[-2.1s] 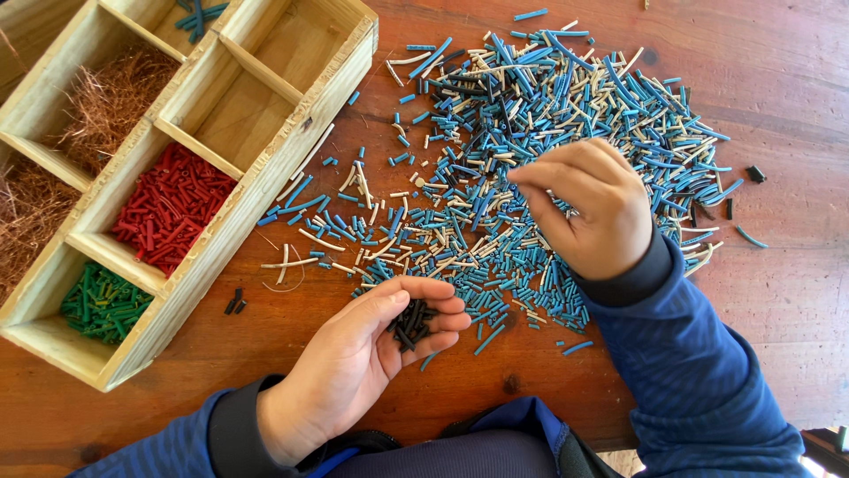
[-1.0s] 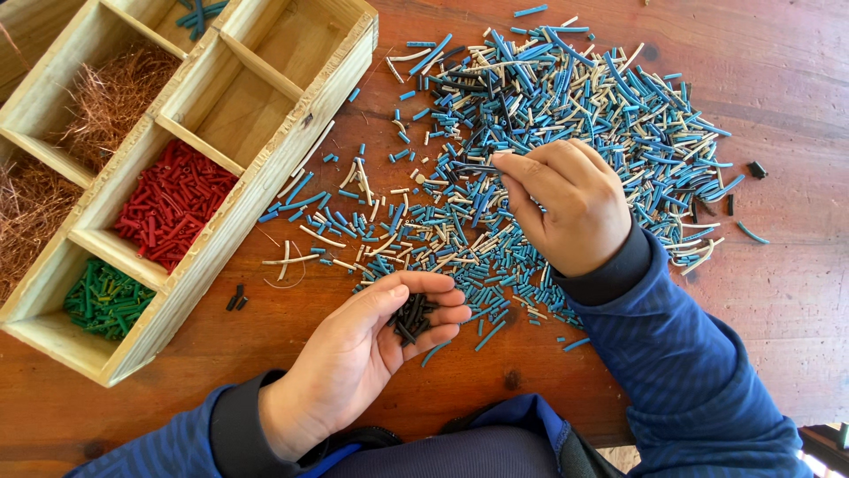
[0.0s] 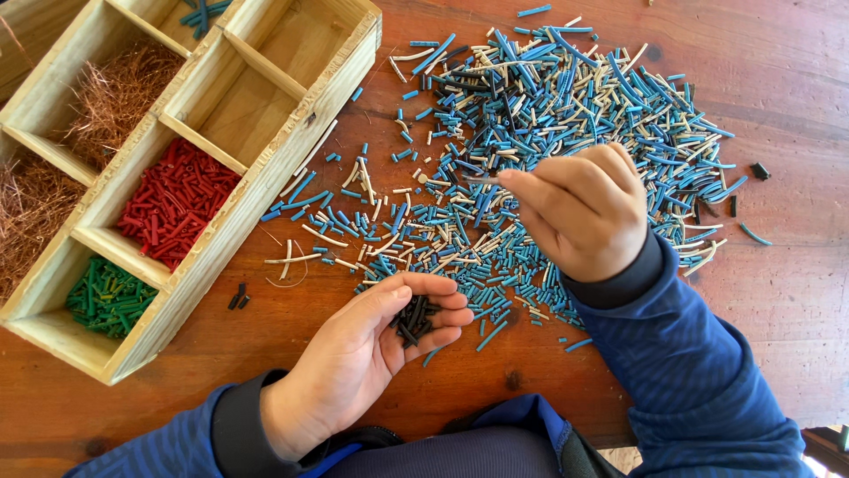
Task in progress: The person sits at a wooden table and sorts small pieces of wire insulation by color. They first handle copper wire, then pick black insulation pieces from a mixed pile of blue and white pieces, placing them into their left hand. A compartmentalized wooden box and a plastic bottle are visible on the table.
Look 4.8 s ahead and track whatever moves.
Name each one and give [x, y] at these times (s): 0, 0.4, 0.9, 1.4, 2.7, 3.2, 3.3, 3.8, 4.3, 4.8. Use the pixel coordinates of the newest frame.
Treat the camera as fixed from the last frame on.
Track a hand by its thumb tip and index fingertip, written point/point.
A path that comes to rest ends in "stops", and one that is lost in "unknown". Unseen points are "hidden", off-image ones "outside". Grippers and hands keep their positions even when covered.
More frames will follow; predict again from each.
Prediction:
metal tweezers: [487, 181] [489, 202] [504, 228] [509, 245] [284, 244] [510, 155] [500, 167] [483, 175] [532, 261] [521, 276]
handful of black insulation pieces: [414, 319] [414, 320] [413, 320] [415, 323] [429, 328] [397, 300] [401, 301] [403, 304] [405, 306] [409, 311]
left hand: [408, 291]/[449, 290] [408, 291]/[449, 290] [408, 292]/[450, 291] [410, 295]/[451, 291] [434, 298]/[472, 307] [383, 282]/[436, 271] [384, 280]/[438, 270] [385, 281]/[438, 271] [388, 284]/[440, 274] [395, 285]/[447, 279]
right hand: [519, 184]/[503, 178] [518, 210]/[508, 201] [528, 217]/[511, 214] [533, 242]/[505, 247] [322, 251]/[291, 246] [533, 158]/[521, 152] [525, 166]/[514, 159] [501, 173]/[493, 169] [558, 232]/[540, 233] [554, 258]/[533, 255]

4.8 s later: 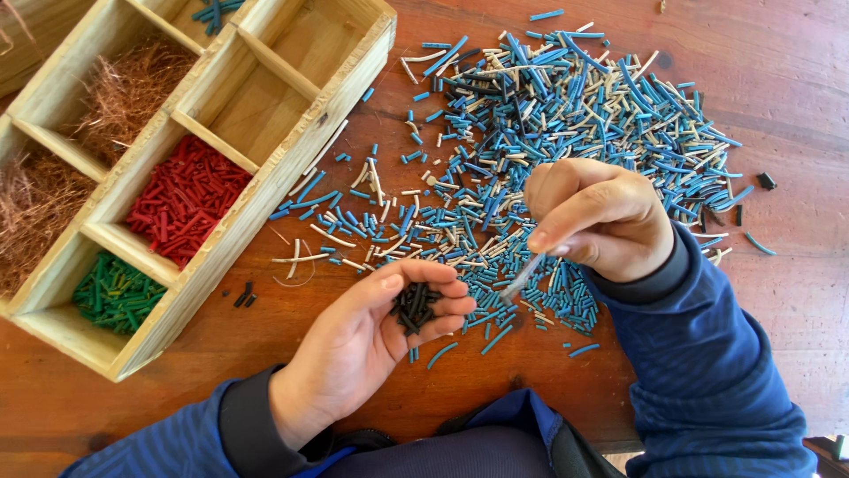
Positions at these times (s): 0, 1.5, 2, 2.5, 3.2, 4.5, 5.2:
metal tweezers: [527, 272] hidden [520, 166] [488, 182] [490, 189] [489, 192] hidden
handful of black insulation pieces: [414, 305] [409, 302] [391, 296] [394, 295] [392, 285] [407, 307] hidden
left hand: [401, 280]/[452, 275] [403, 280]/[446, 274] [380, 275]/[428, 264] [378, 272]/[427, 262] [379, 258]/[428, 246] [405, 276]/[447, 273] [411, 275]/[431, 266]

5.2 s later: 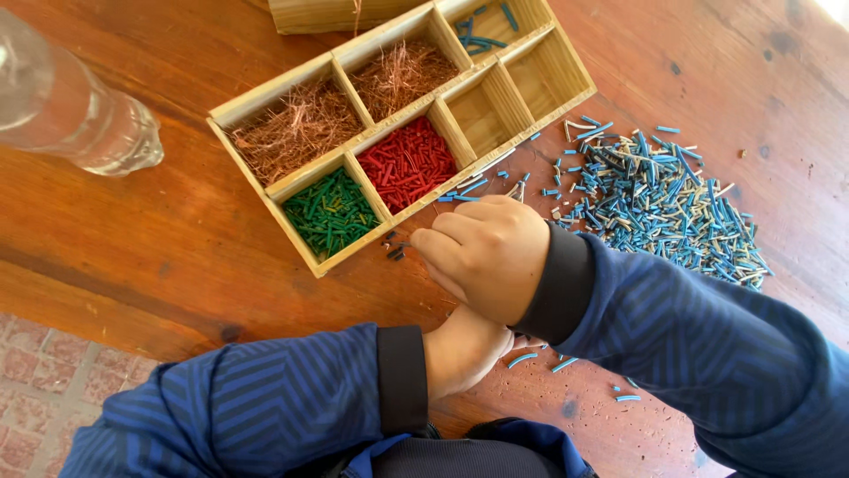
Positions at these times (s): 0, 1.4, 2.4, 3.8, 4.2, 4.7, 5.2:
metal tweezers: hidden [659, 228] [652, 225] [659, 218] [663, 214] [653, 221] [675, 248]
left hand: [525, 287]/[544, 286] [550, 271]/[572, 276] [552, 259]/[578, 263] [546, 262]/[572, 265] stops
right hand: [422, 249]/[424, 245] [660, 224]/[656, 212] [663, 229]/[647, 214] [662, 215]/[662, 212] [658, 212]/[657, 211] [649, 216]/[644, 215] [677, 248]/[680, 245]

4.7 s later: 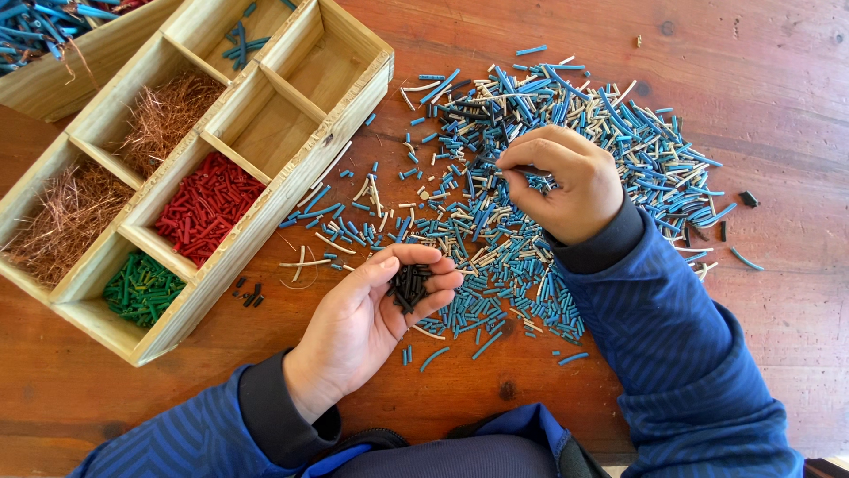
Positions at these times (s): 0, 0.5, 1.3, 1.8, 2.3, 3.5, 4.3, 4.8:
metal tweezers: [515, 169] [533, 196] [500, 215] [368, 258] [213, 310] [516, 174] [494, 190] [524, 184]
handful of black insulation pieces: [409, 285] [408, 284] [410, 288] hidden hidden [397, 272] stops
single black insulation piece: hidden [476, 233] [444, 253] [255, 300] [233, 290] stops
left hand: [394, 262]/[433, 256] [394, 263]/[432, 254] [400, 266]/[437, 260] [393, 254]/[427, 228] [404, 247]/[440, 235] [367, 252]/[415, 245] [370, 253]/[419, 246] [374, 253]/[424, 246]
right hand: [511, 165]/[501, 166] [535, 195]/[536, 191] [500, 213]/[502, 201] [263, 324]/[260, 319] [246, 330]/[236, 320] [508, 179]/[505, 176] [498, 191]/[491, 167] [518, 185]/[514, 187]

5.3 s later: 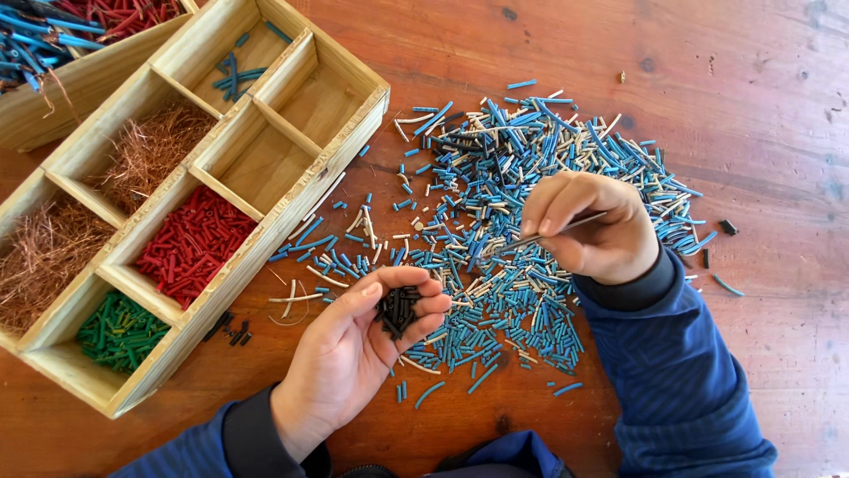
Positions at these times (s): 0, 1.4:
metal tweezers: [547, 232] [489, 212]
handful of black insulation pieces: [397, 309] [408, 324]
left hand: [380, 288]/[424, 278] [395, 302]/[441, 282]
right hand: [538, 238]/[548, 234] [498, 214]/[488, 211]

